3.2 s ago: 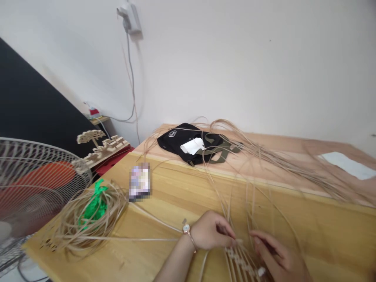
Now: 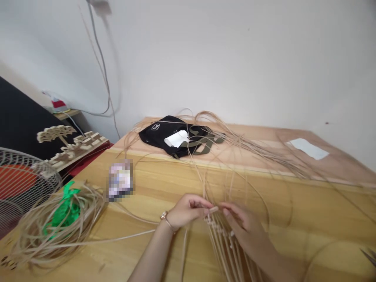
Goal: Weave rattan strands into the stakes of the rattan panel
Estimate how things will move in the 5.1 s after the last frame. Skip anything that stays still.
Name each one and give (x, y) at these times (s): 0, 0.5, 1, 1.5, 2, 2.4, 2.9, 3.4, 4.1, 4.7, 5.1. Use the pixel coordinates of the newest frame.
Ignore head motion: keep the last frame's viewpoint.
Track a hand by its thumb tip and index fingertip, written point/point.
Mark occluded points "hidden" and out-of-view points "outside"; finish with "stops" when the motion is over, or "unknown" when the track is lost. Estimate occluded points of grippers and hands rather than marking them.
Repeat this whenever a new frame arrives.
left hand: (212, 212)/(215, 209) (207, 218)/(216, 210) (212, 220)/(217, 210) (212, 218)/(216, 210) (213, 219)/(216, 211) (213, 219)/(216, 212) (213, 218)/(217, 211) (214, 217)/(215, 211) (216, 218)/(214, 218) (214, 212)/(213, 215) (211, 209)/(211, 213)
right hand: (227, 210)/(220, 208) (226, 216)/(220, 213) (227, 216)/(220, 216) (232, 224)/(223, 222) (230, 224)/(222, 222) (230, 221)/(223, 218) (229, 222)/(222, 222) (226, 230)/(219, 231) (204, 202)/(211, 218) (232, 136)/(225, 145) (203, 230)/(196, 234)

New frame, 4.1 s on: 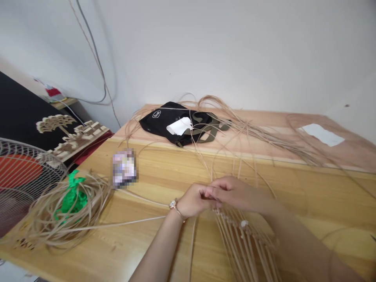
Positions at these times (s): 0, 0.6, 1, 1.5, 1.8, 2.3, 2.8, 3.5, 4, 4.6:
woven rattan panel: (240, 229) (236, 230) (235, 227) (239, 228) (234, 228) (236, 229) (235, 228) (238, 230) (230, 228) (237, 228)
long rattan weaving strand: (193, 249) (193, 249) (193, 249) (194, 239) (236, 215) (244, 214) (239, 214) (257, 210) (222, 198) (212, 189)
left hand: (224, 206)/(221, 205) (221, 201)/(220, 203) (218, 197)/(218, 201) (219, 199)/(219, 202) (221, 198)/(220, 203) (220, 199)/(220, 203) (220, 199)/(221, 203) (221, 199)/(221, 202) (221, 200)/(221, 204) (219, 203)/(220, 204)
right hand: (211, 190)/(218, 206) (244, 120)/(234, 131) (210, 217)/(202, 220) (206, 217)/(202, 221) (234, 216)/(231, 215) (237, 217)/(232, 213) (242, 221)/(238, 217) (262, 222)/(260, 218) (228, 208)/(222, 200) (217, 213)/(208, 194)

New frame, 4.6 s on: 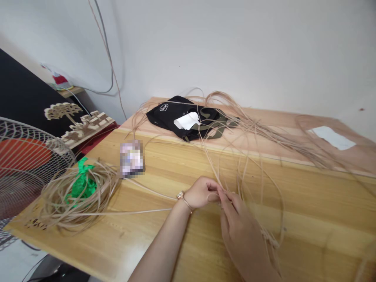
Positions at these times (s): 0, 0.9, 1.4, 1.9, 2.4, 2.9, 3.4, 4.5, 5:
woven rattan panel: (246, 222) (247, 225) (244, 224) (244, 224) (237, 226) (236, 225) (236, 225) (246, 221) (243, 227)
long rattan weaving strand: (220, 184) (237, 196) (248, 203) (245, 199) (234, 195) (234, 192) (236, 195) (222, 225) (228, 188)

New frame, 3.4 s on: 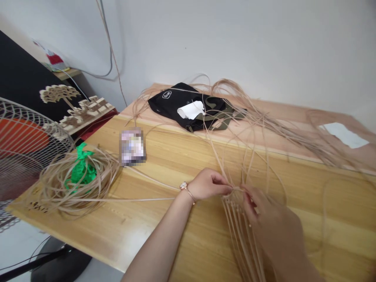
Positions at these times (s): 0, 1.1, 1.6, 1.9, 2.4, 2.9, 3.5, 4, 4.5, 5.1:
woven rattan panel: (240, 218) (251, 214) (248, 221) (253, 219) (255, 221) (253, 220) stops
long rattan weaving strand: (242, 189) (227, 218) (234, 181) (254, 194) (274, 193) (250, 190) (245, 191) (244, 183) (246, 185) (249, 185)
left hand: (235, 190)/(232, 193) (235, 190)/(233, 190) (225, 194)/(235, 190) (232, 198)/(238, 188) (232, 199)/(240, 181) (236, 200)/(240, 180) (237, 201)/(240, 183) (237, 202)/(240, 183) (238, 201)/(239, 183) (236, 201)/(239, 189)
right hand: (251, 197)/(243, 189) (232, 217)/(231, 236) (236, 190)/(230, 187) (258, 187)/(257, 188) (288, 187)/(286, 183) (248, 193)/(240, 190) (246, 194)/(240, 191) (250, 192)/(240, 183) (254, 188)/(245, 185) (258, 188)/(249, 183)

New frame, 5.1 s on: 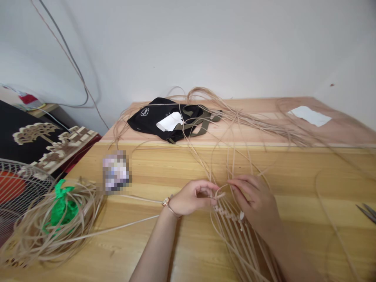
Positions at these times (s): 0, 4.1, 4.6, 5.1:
woven rattan panel: (235, 220) hidden (227, 204) (235, 219)
long rattan weaving strand: (228, 185) hidden (220, 186) (249, 192)
right hand: (236, 186)/(228, 183) (126, 199)/(121, 180) unknown

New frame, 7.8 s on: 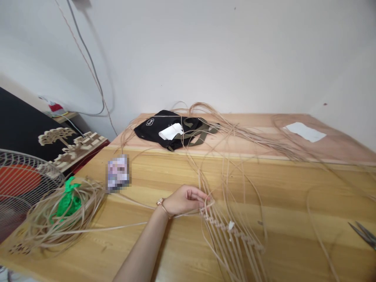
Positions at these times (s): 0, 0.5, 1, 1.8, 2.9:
long rattan weaving strand: (209, 196) (209, 197) (206, 197) (201, 185) (207, 198)

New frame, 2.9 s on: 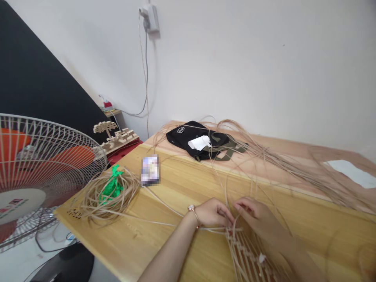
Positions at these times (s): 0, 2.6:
woven rattan panel: (254, 260) (249, 233)
left hand: (237, 229)/(238, 226) (233, 206)/(231, 205)

